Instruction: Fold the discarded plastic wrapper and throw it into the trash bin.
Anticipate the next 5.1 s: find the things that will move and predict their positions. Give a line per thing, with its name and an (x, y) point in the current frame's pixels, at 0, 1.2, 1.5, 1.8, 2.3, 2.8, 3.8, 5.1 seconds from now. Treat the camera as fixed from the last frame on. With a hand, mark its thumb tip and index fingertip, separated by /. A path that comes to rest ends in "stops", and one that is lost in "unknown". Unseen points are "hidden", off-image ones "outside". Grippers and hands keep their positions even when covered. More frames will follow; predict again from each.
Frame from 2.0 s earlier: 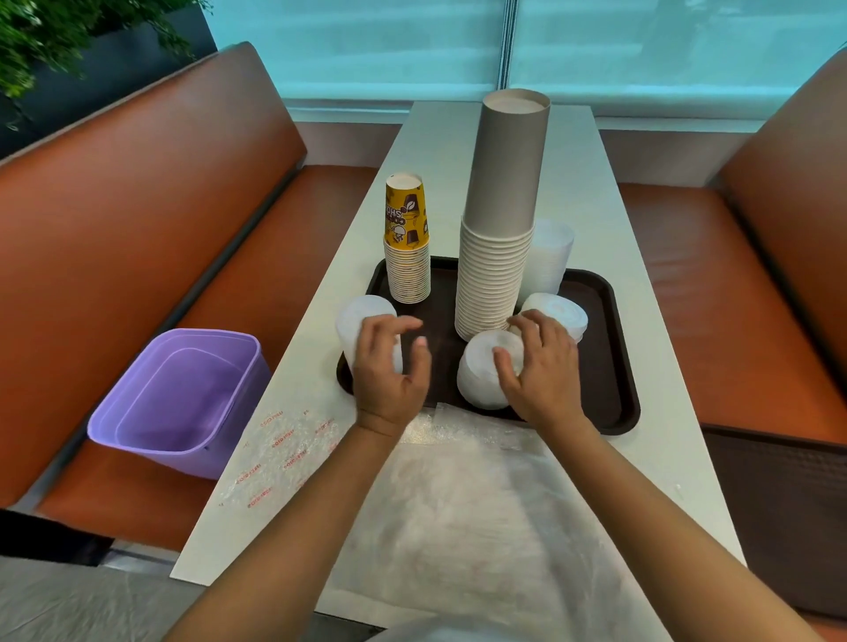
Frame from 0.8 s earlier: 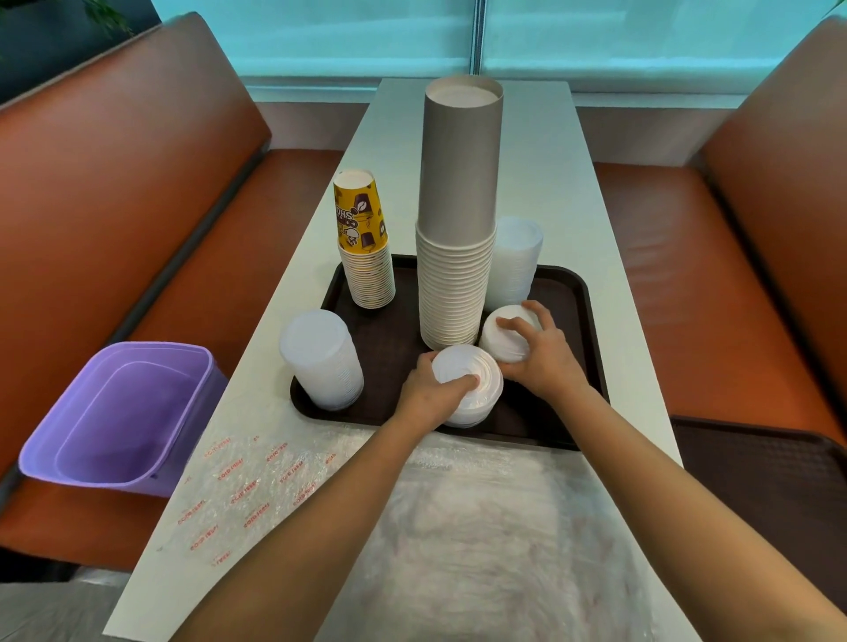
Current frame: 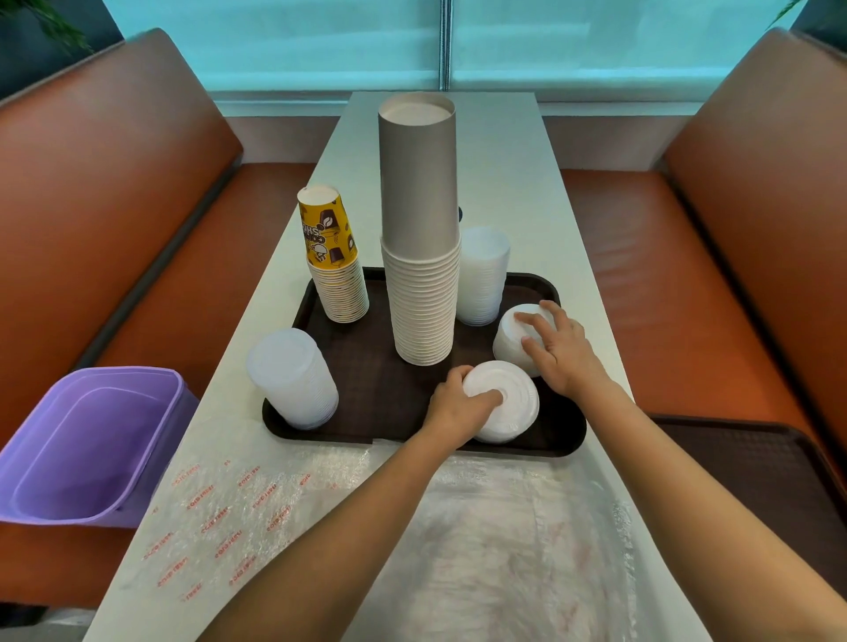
short stack of bluish-white lids: (523, 339) (528, 342) (528, 342) (528, 342) (528, 342) (528, 342) (528, 340) (527, 292)
tall stack of large paper cups: (421, 238) (396, 235) stops
tall stack of translucent lids: (482, 275) (482, 275) (482, 275) (482, 275) (488, 262) (481, 270) (477, 289) (480, 304)
left hand: (499, 391)/(473, 367) (441, 305)/(366, 272) (439, 310)/(362, 289) (490, 310)/(484, 301) (505, 249)/(489, 230) (501, 264)/(486, 240) (489, 304)/(480, 263) (492, 311)/(487, 248)
right hand: (522, 337)/(520, 315) (502, 274)/(520, 243) (486, 249)/(514, 216) (514, 222)/(515, 227) (509, 234)/(497, 267) (475, 273)/(476, 290) (527, 328)/(509, 284) (497, 328)/(523, 285)

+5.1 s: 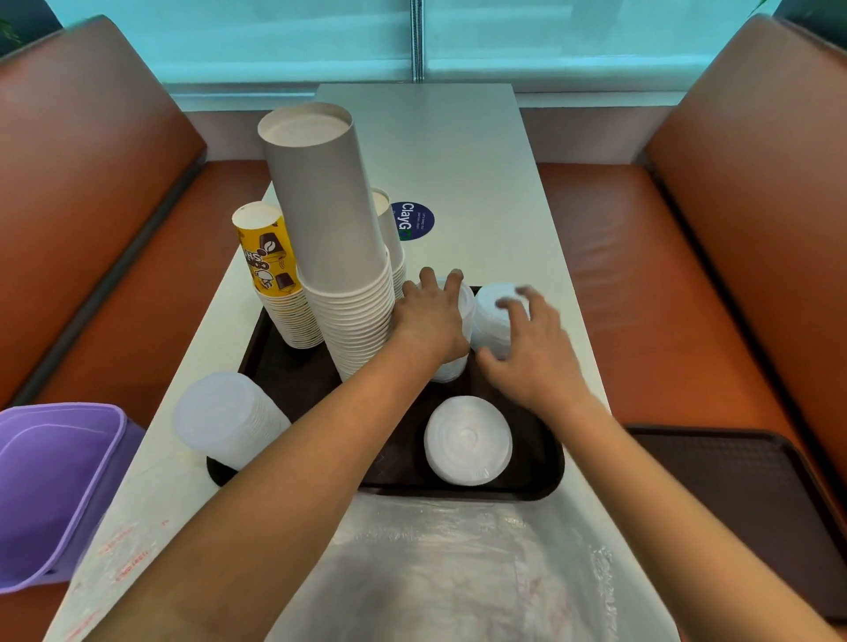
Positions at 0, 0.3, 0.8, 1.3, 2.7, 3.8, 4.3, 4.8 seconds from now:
short stack of white lids: (467, 441) (466, 431) (502, 405) stops
tall stack of large paper cups: (339, 259) (339, 259) (339, 259) (339, 259) (420, 259) stops
tall stack of translucent lids: (449, 328) (450, 338) (447, 372) (403, 424) (329, 439) (307, 383) (242, 356) (233, 359)
left hand: (461, 338)/(454, 268) (459, 338)/(453, 271) (459, 380)/(455, 300) (426, 422)/(415, 335) (368, 425)/(339, 342) (343, 360)/(336, 299) (281, 349)/(260, 289) (278, 355)/(258, 293)
right hand: (464, 361)/(494, 310) (434, 458)/(469, 379) (475, 422)/(504, 346) (417, 449)/(416, 385) (388, 310)/(449, 241) (320, 407)/(345, 357) (280, 395)/(294, 346) (282, 394)/(291, 348)

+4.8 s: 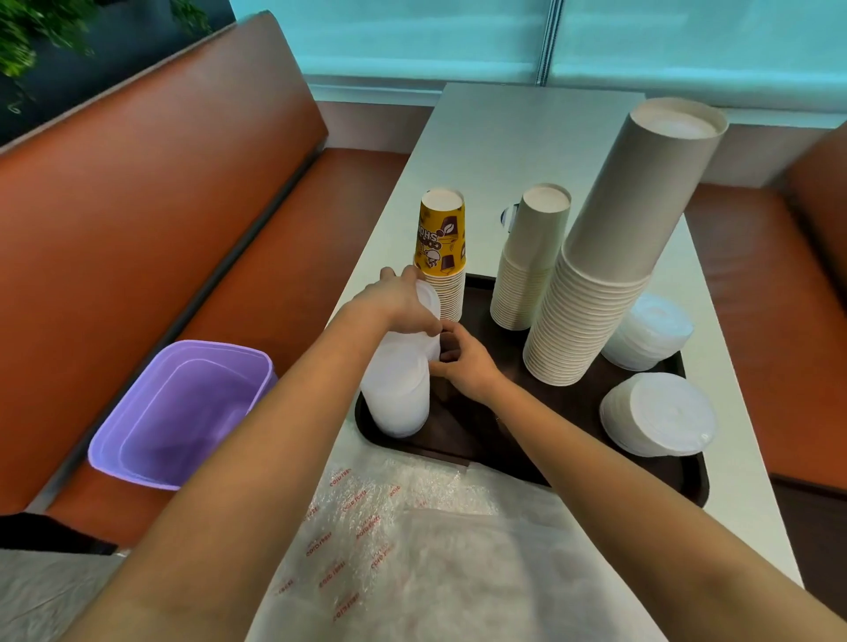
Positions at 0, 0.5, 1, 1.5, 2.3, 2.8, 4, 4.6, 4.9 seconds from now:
short stack of white lids: (658, 416) (658, 416) (645, 416) (573, 436) (491, 372) (476, 354) stops
short stack of bluish-white lids: (647, 332) (647, 332) (647, 332) (647, 332) (647, 332) (647, 332) (646, 327) (653, 358) (638, 405)
left hand: (436, 329)/(419, 270) (493, 273)/(472, 241) (623, 436)/(595, 384) (588, 465)/(564, 392) (474, 390)/(480, 355) (481, 382)/(464, 337) (675, 311)/(634, 279) (674, 366)/(625, 325) (654, 410)/(606, 357)
right hand: (424, 366)/(432, 325) (517, 367)/(500, 347) (664, 407)/(662, 368) (587, 421)/(581, 383) (498, 377)/(515, 343) (484, 357)/(506, 329) (686, 319)/(693, 305) (681, 369)/(670, 348) (661, 413)/(648, 391)

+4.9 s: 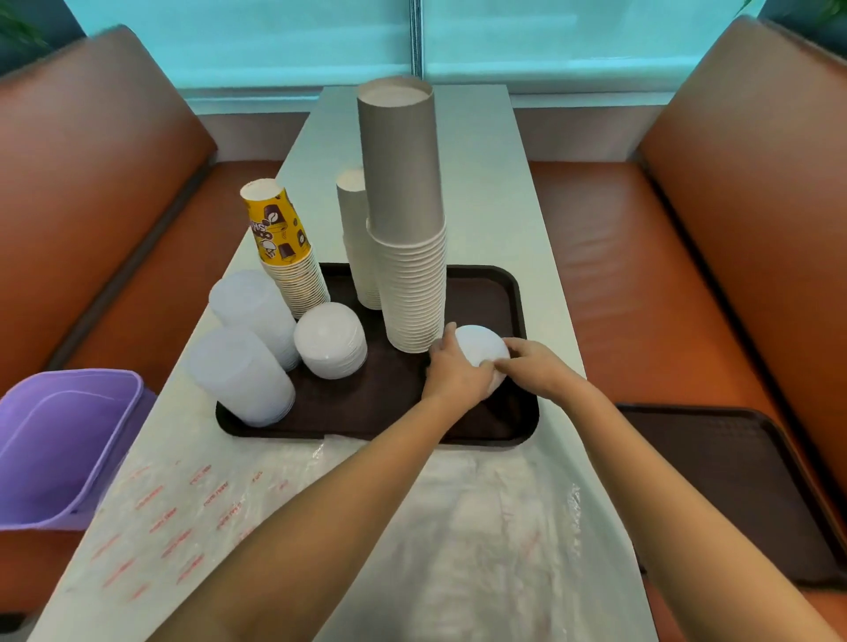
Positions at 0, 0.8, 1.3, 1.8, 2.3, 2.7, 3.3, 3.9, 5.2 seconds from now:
short stack of bluish-white lids: (478, 357) (370, 394) (371, 401) (364, 389) (354, 386) (337, 387) (320, 386) stops
left hand: (487, 358)/(447, 320) (373, 392)/(339, 355) (379, 390)/(338, 354) (373, 386)/(343, 346) (389, 391)/(331, 349) (370, 384)/(308, 350) (350, 381)/(295, 352) (359, 388)/(312, 367) (441, 180)/(387, 94)
right hand: (495, 361)/(489, 344) (390, 394)/(394, 378) (335, 346)/(312, 332) (338, 340)/(315, 321) (331, 328)/(313, 322) (329, 331)/(313, 321) (331, 331)/(315, 306) (327, 338)/(318, 312) (394, 300)/(450, 241)

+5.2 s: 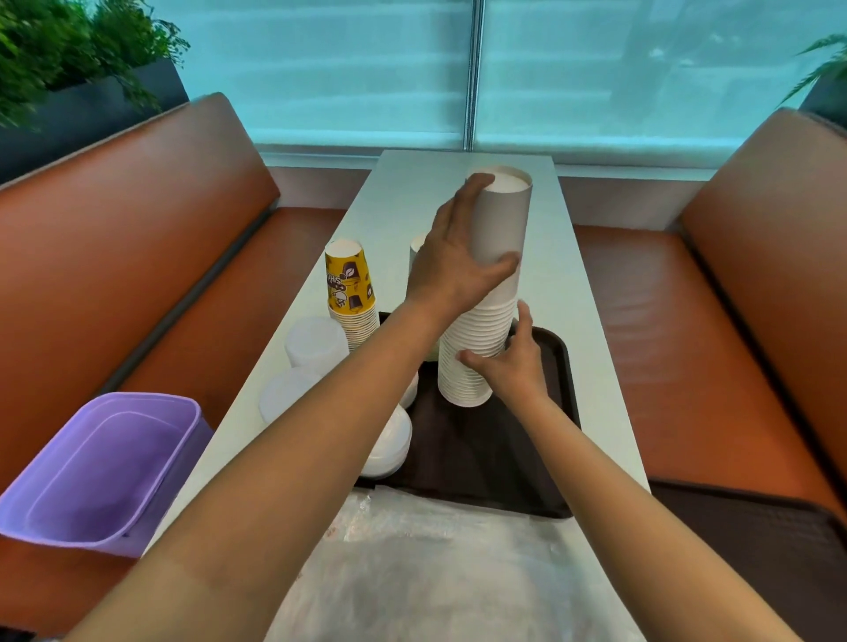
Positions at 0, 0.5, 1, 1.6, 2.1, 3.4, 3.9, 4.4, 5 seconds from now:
tall stack of large paper cups: (487, 291) (525, 262) stops
stack of small white paper cups: (418, 265) (418, 265) (418, 265) (439, 296) (453, 326) (563, 362) (567, 353) stops
stack of yellow printed paper cups: (351, 294) (351, 294) (351, 294) (351, 294) (351, 294) (351, 294) (351, 294) (363, 289) (429, 295)
left hand: (519, 255)/(478, 180) (549, 225)/(518, 165) (472, 194)/(450, 169) (464, 260)/(445, 223) (482, 300)/(454, 252) (579, 340)/(558, 290) (390, 244)/(377, 215) (375, 262)/(358, 224) (443, 267)/(428, 226)
right hand: (456, 355)/(510, 303) (497, 323)/(538, 282) (514, 326)/(544, 304) (416, 321)/(458, 280) (427, 353)/(460, 314) (562, 378)/(601, 347) (423, 322)/(430, 294) (342, 308)/(367, 260) (410, 299)/(430, 266)

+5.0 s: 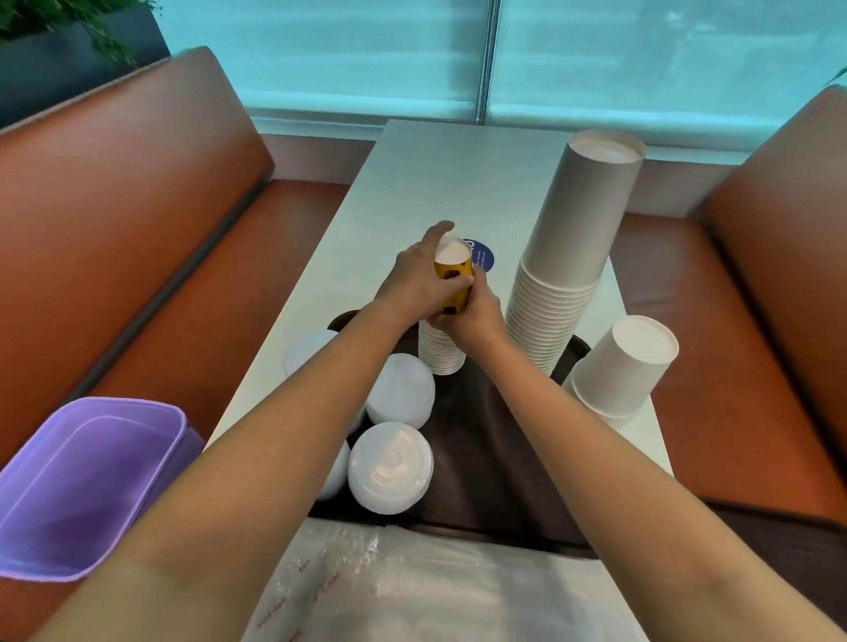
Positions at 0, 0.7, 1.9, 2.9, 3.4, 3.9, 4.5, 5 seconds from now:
stack of small white paper cups: (619, 375) (619, 375) (604, 392) (612, 374) stops
stack of yellow printed paper cups: (449, 304) (490, 388) (522, 418) (604, 459) (603, 479) stops
left hand: (468, 275)/(451, 224) (521, 359)/(504, 293) (550, 476)/(503, 407) (618, 527)/(571, 444) (622, 553)/(573, 463) (563, 390)/(556, 370) (574, 405)/(573, 405) (538, 350)/(526, 341)
right hand: (426, 310)/(450, 271) (459, 387)/(493, 333) (575, 412)/(620, 359) (611, 488)/(610, 480) (618, 497)/(612, 491) (631, 407)/(621, 389) (644, 428)/(618, 422) (679, 391)/(663, 383)

